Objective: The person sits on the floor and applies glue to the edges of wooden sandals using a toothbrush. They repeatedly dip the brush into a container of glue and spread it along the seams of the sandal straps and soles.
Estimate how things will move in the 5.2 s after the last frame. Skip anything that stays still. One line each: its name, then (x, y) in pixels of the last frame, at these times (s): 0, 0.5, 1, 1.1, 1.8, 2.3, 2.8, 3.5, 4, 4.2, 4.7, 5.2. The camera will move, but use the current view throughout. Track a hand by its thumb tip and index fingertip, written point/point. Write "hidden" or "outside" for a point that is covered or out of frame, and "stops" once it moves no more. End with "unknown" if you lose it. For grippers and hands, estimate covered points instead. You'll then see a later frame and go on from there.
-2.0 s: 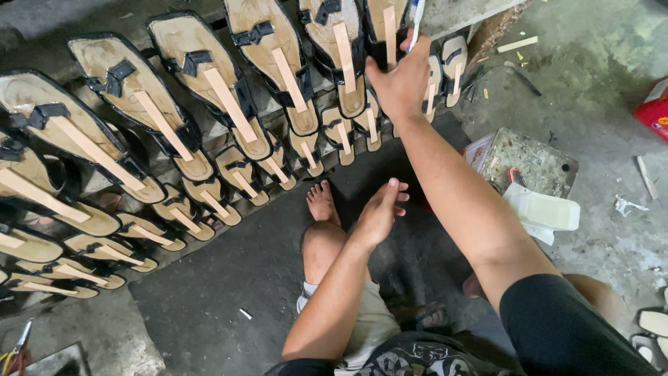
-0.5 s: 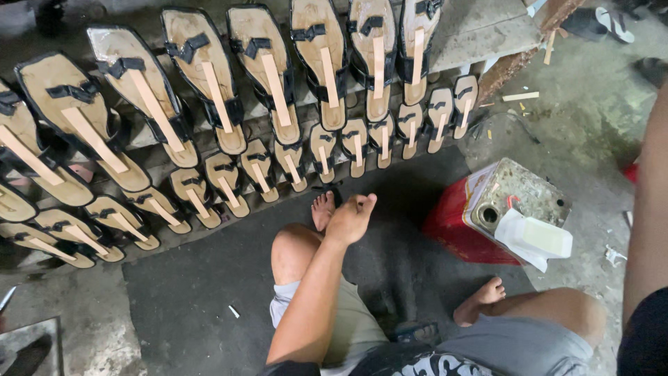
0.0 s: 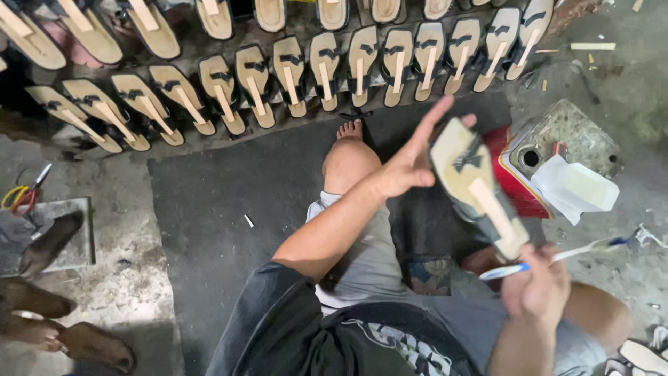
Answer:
white and blue toothbrush: (558, 257) (551, 300) (583, 187) (578, 167) (564, 195) (485, 230) (488, 230) (483, 238) (488, 240) (486, 252) (546, 217) (568, 167)
black-strapped sandal with tan sole: (477, 190) (445, 244) (454, 212) (450, 204) (462, 207) (468, 194) (467, 194) (474, 200) (486, 221) (489, 225) (487, 225) (445, 246)
left hand: (426, 179)/(446, 102) (433, 205)/(448, 193) (448, 215)/(441, 173) (448, 225)/(436, 175) (462, 236)/(451, 190) (463, 245)/(466, 218) (466, 247)/(468, 219) (468, 252)/(469, 223) (474, 261)/(481, 218) (479, 264)/(482, 209) (468, 249)/(471, 190) (437, 238)/(454, 207)
right hand: (531, 255)/(544, 256) (506, 288)/(543, 309) (585, 200)/(590, 195) (584, 184)/(585, 177) (570, 213)/(571, 202) (489, 242)/(493, 232) (495, 244)/(501, 235) (489, 251)/(495, 242) (495, 247)/(501, 241) (495, 251)/(501, 247) (551, 225)/(557, 219) (583, 180)/(582, 175)

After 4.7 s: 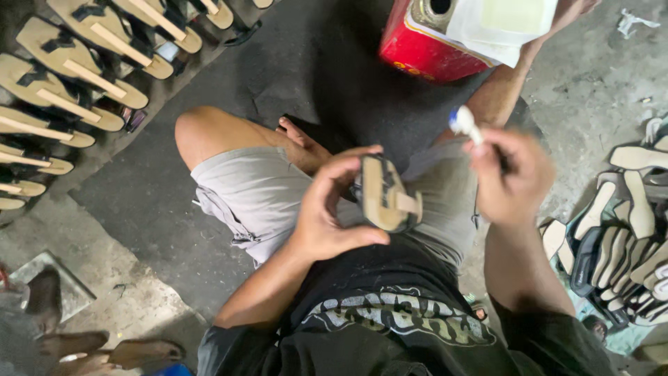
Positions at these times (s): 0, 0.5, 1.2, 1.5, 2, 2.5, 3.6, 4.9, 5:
white and blue toothbrush: (473, 132) (506, 26) (433, 161) (416, 159) (420, 172) (423, 173) (420, 211) (422, 228) (420, 226)
black-strapped sandal with tan sole: (388, 194) (365, 223) (383, 186) (391, 194) (395, 196) (396, 200) (384, 203) (370, 190) (369, 191)
left hand: (377, 233)/(356, 158) (343, 230)/(368, 163) (393, 235)/(367, 154) (400, 247)/(379, 166) (401, 254)/(383, 157) (401, 259)/(389, 160) (373, 205)/(373, 140) (375, 254)/(349, 138) (375, 254)/(345, 143)
right hand: (481, 140)/(485, 130) (528, 36)/(526, 29) (448, 171)/(445, 157) (422, 172)/(424, 161) (427, 179)/(432, 171) (434, 174)/(441, 167) (428, 199)/(434, 193) (433, 214)/(436, 210) (433, 214)/(435, 209)

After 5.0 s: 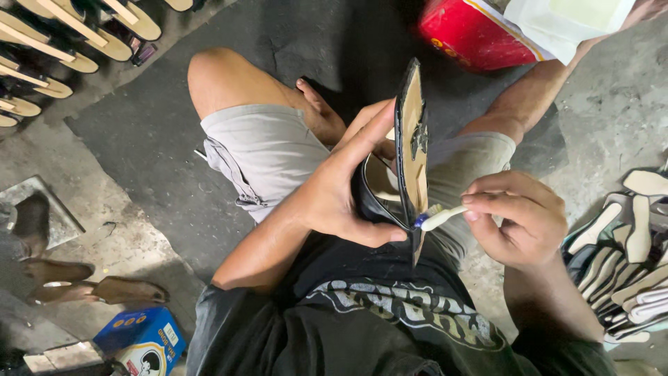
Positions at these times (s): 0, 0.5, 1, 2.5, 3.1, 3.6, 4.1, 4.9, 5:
white and blue toothbrush: (449, 213) (439, 150) (406, 163) (429, 172) (438, 178) (448, 198) (447, 187) (452, 219) (487, 231)
black-strapped sandal with tan sole: (407, 167) (402, 186) (371, 169) (396, 142) (407, 159) (385, 131) (384, 131) (374, 122) (380, 122)
left hand: (399, 236)/(392, 107) (375, 235)/(395, 117) (352, 184)/(376, 118) (386, 158)/(370, 84) (401, 186)/(388, 98) (389, 158)/(353, 80) (394, 161)/(354, 85) (371, 139)/(339, 68) (368, 136)/(346, 77)
right hand: (465, 202)/(470, 197) (454, 167)/(458, 159) (430, 159)/(431, 147) (449, 179)/(447, 165) (456, 180)/(456, 169) (463, 197)/(465, 187) (465, 191)/(468, 182) (457, 217)/(463, 203) (447, 225)/(464, 202)

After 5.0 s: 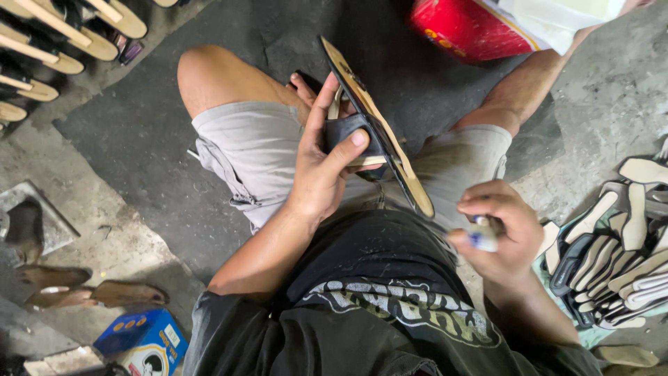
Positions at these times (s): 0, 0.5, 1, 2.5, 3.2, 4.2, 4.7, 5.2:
white and blue toothbrush: (482, 234) (515, 170) outside (429, 191) (444, 180) (460, 142) (457, 152) (444, 168)
black-strapped sandal with tan sole: (374, 127) (429, 127) (382, 132) (405, 128) (422, 150) (406, 200) (393, 201) (398, 189)
left hand: (361, 142)/(338, 82) (412, 164)/(414, 100) (383, 144)/(352, 93) (400, 157)/(398, 151) (411, 177)/(415, 130) (406, 192)/(432, 113) (400, 185)/(431, 105) (399, 165)/(421, 85)
right hand: (443, 228)/(459, 205) (470, 153)/(488, 145) (596, 11)/outside (440, 194)/(443, 188) (456, 183)/(461, 175) (474, 149)/(481, 141) (473, 154)/(481, 150) (460, 163)/(465, 159)

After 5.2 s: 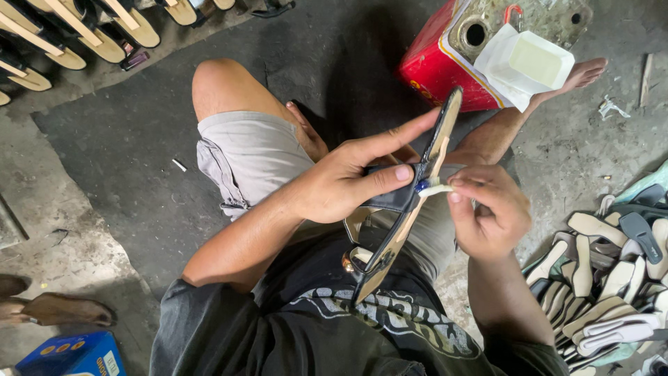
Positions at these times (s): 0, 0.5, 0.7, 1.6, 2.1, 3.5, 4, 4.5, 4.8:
white and blue toothbrush: (440, 189) (437, 193) (436, 206) (436, 198) (458, 198) (425, 198) (427, 224) (429, 225) (431, 231)
black-strapped sandal with tan sole: (407, 198) (410, 183) (409, 169) (406, 165) (400, 156) (403, 145) (400, 146) (405, 152) (405, 153)
left hand: (410, 178)/(432, 115) (404, 166)/(408, 102) (397, 159)/(388, 96) (396, 158)/(383, 94) (379, 149)/(367, 94) (394, 155)/(368, 86) (397, 146)/(373, 81) (403, 147)/(383, 83) (400, 143)/(381, 82)
right hand: (453, 186)/(458, 182) (452, 192)/(457, 190) (450, 204)/(454, 199) (451, 203)/(454, 197) (477, 197)/(477, 193) (436, 203)/(439, 194) (438, 218)/(443, 212) (441, 218)/(447, 213) (440, 224)/(446, 217)

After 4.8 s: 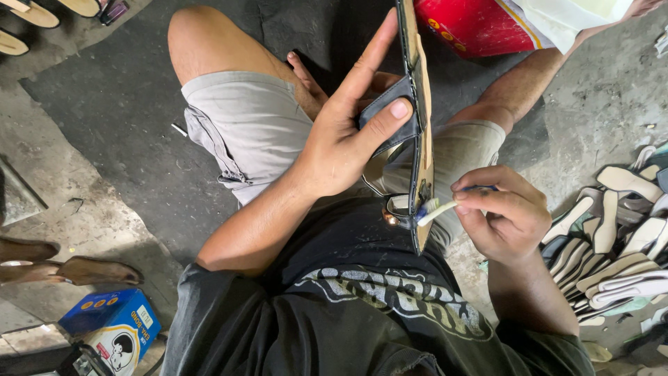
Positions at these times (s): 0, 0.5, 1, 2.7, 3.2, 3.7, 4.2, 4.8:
white and blue toothbrush: (444, 208) (436, 178) (559, 158) hidden hidden hidden (472, 135) (550, 61)
black-strapped sandal with tan sole: (413, 123) (412, 127) (391, 191) hidden hidden hidden hidden hidden
black-strapped sandal with tan sole: hidden hidden hidden hidden hidden hidden (402, 63) (376, 118)
left hand: (407, 111)/(383, 32) (402, 110)/(384, 37) (377, 101)/(420, 119) outside outside outside (362, 67)/outside (370, 139)/(348, 64)
right hand: (454, 200)/(462, 193) (449, 184)/(451, 177) (473, 171)/(500, 164) unknown

